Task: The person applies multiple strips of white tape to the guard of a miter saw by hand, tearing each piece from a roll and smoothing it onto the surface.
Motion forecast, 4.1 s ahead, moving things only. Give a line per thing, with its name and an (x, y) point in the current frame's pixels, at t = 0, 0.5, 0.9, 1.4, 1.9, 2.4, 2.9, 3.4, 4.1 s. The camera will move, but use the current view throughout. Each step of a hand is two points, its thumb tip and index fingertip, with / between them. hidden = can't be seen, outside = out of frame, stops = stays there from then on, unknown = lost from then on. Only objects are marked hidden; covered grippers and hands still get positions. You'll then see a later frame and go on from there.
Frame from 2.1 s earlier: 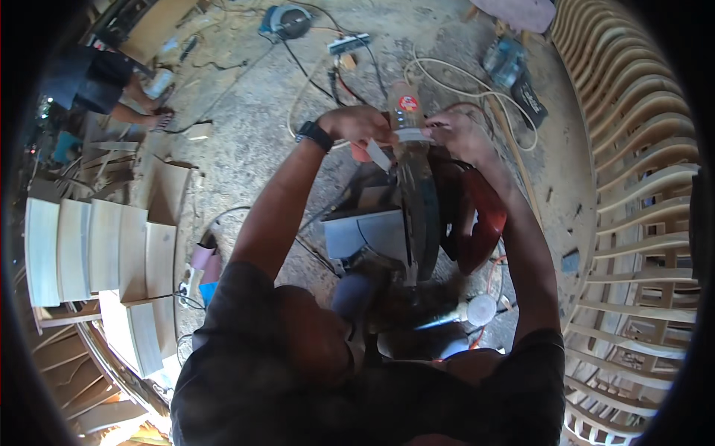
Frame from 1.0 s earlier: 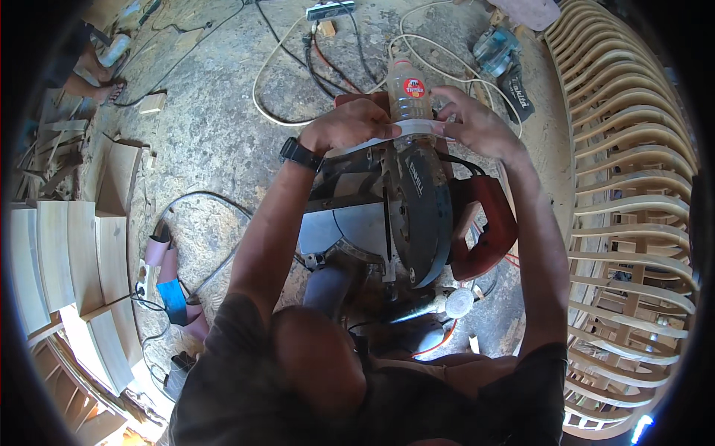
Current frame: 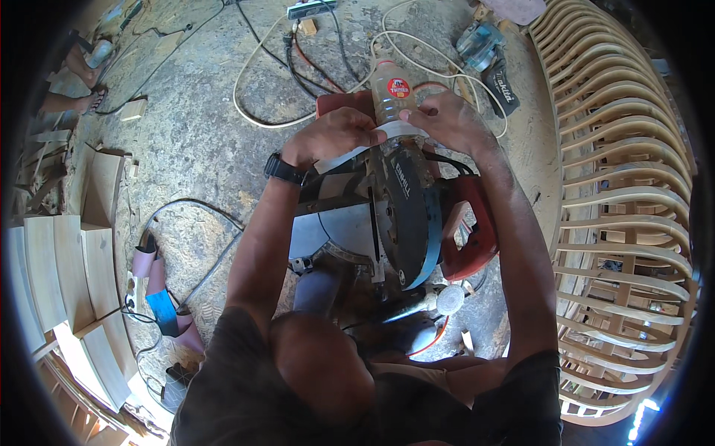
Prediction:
left hand: (387, 137)/(372, 141) (383, 136)/(363, 143) (376, 136)/(375, 146) (376, 141)/(383, 143) (378, 142)/(386, 141) (381, 142)/(390, 144) (382, 142)/(387, 154) (382, 146)/(382, 157) (367, 158)/(369, 162)

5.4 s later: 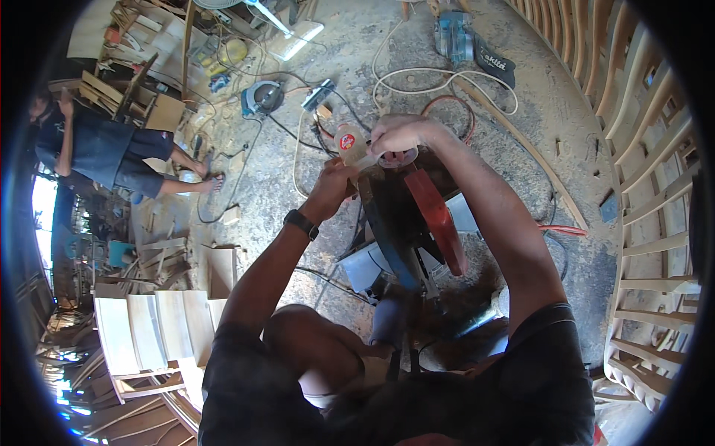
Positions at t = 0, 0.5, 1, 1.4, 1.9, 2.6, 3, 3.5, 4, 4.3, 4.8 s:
roll of white tape: (398, 156) (398, 157) (398, 157) (399, 158) (406, 147) (406, 155) (414, 153) hidden hidden hidden hidden
strip of white tape: (362, 163) (364, 161) (366, 160) (367, 159) (378, 154) (378, 159) (386, 156) (385, 156) (395, 158) (399, 156) hidden
left hand: (357, 177)/(356, 169) (350, 148)/(355, 154) (356, 161)/(358, 154) (358, 149)/(361, 173) (363, 146)/(361, 171) (363, 154)/(358, 154) (378, 155)/(380, 154) (373, 158)/(371, 159) (391, 156)/(389, 153) (393, 153)/(387, 150) (386, 153)/(384, 151)
right hand: (371, 152)/(381, 153) (359, 144)/(367, 147) (373, 157)/(390, 165) (381, 155)/(395, 157) (397, 145)/(400, 150) (399, 151)/(394, 143) (399, 148)/(400, 143) (407, 151)/(404, 145) (408, 152)/(409, 152) (410, 154)/(409, 156) (404, 153)/(406, 153)

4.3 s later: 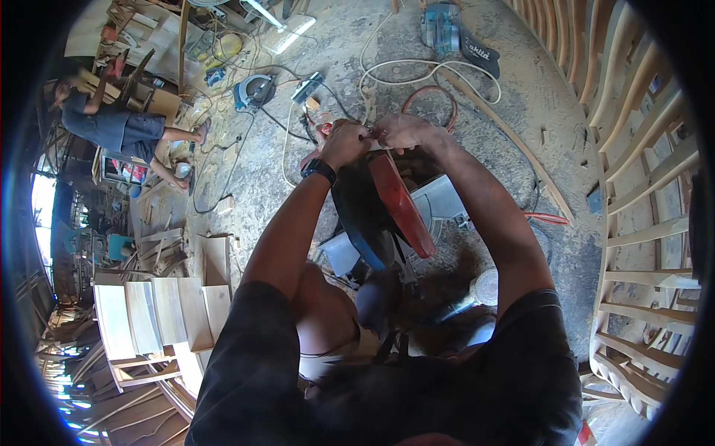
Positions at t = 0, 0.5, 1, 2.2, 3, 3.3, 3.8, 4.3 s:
roll of white tape: hidden hidden hidden hidden hidden (410, 141) (445, 180) (447, 193)
strip of white tape: (377, 145) hidden hidden hidden hidden hidden (383, 139) (386, 134)
left hand: (371, 142)/(365, 139) (365, 142)/(363, 140) (379, 141)/(374, 138) (370, 149)/(370, 143) (383, 145)/(378, 141) (383, 141)/(378, 138) (382, 139)/(384, 136) (384, 135)/(385, 132)
right hand: (386, 142)/(386, 145) (380, 142)/(383, 142) (382, 139)/(384, 134) (382, 149)/(391, 149) (389, 147)/(388, 139) (393, 152)/(390, 142) (431, 195)/(417, 170) (437, 207)/(433, 193)

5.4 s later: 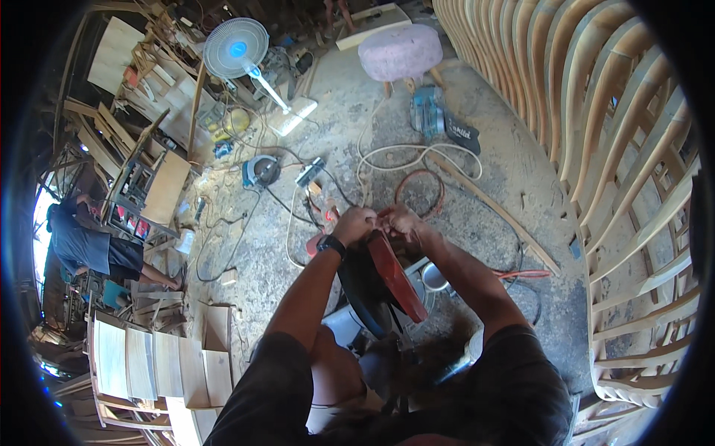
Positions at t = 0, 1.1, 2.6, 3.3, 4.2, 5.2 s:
strip of white tape: (379, 224) (372, 228) hidden hidden (342, 233) (343, 235)
left hand: (372, 223)/(374, 212) (368, 230)/(362, 226) (349, 230)/(349, 230) (350, 230)/(357, 227) (336, 230)/(346, 238) (321, 230)/(336, 236)
right hand: (378, 224)/(375, 219) (389, 226)/(387, 226) (361, 241)/(359, 235) (364, 240)/(363, 234) (360, 244)/(362, 243) (353, 216)/(361, 216)

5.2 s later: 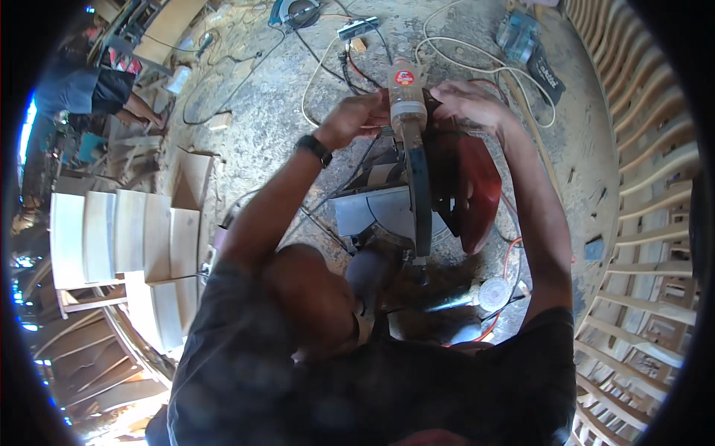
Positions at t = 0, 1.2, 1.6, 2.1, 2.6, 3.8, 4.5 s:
roll of white tape: hidden hidden hidden hidden hidden (414, 145) (414, 87)
left hand: (379, 93)/(389, 107) (417, 133)/(417, 130) (415, 133)/(417, 130) (415, 137)/(419, 136) (406, 143)/(410, 130) (408, 153)/(411, 148) (379, 126)/(389, 130)
right hand: (433, 94)/(434, 97) (417, 100)/(434, 107) (415, 103)/(436, 107) (521, 176)/(529, 173) (505, 223)/(510, 223) (434, 176)/(408, 147) (420, 100)/(433, 89)

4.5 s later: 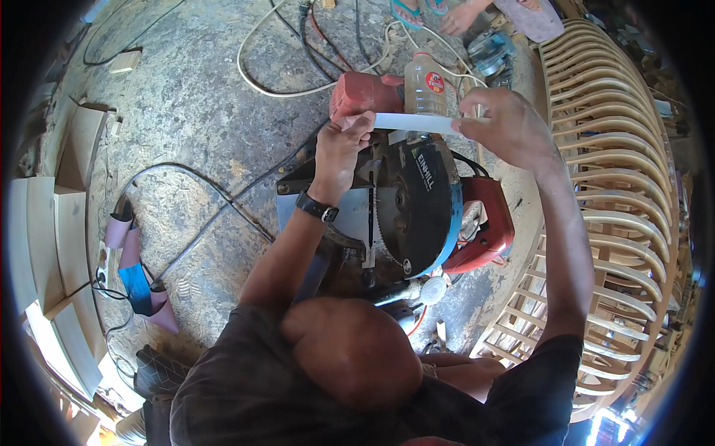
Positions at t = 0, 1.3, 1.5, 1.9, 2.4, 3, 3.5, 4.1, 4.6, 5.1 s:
roll of white tape: (476, 114) (424, 104) (423, 104) (421, 110) (421, 114) (434, 112) (433, 114) hidden hidden hidden
strip of white tape: (413, 123) (405, 135) (403, 135) (402, 136) (400, 136) (409, 136) (407, 135) (405, 136) (400, 137) hidden
left hand: (367, 115)/(373, 121) (387, 141)/(385, 147) stops
right hand: (459, 121)/(472, 112) (420, 117)/(430, 103) (421, 121)/(428, 107) (421, 122)/(426, 109) (423, 126)/(428, 117) (434, 128)/(439, 113) (435, 130)/(437, 114) (430, 122)/(435, 113) (423, 123)/(429, 117) (410, 137)/(402, 128)

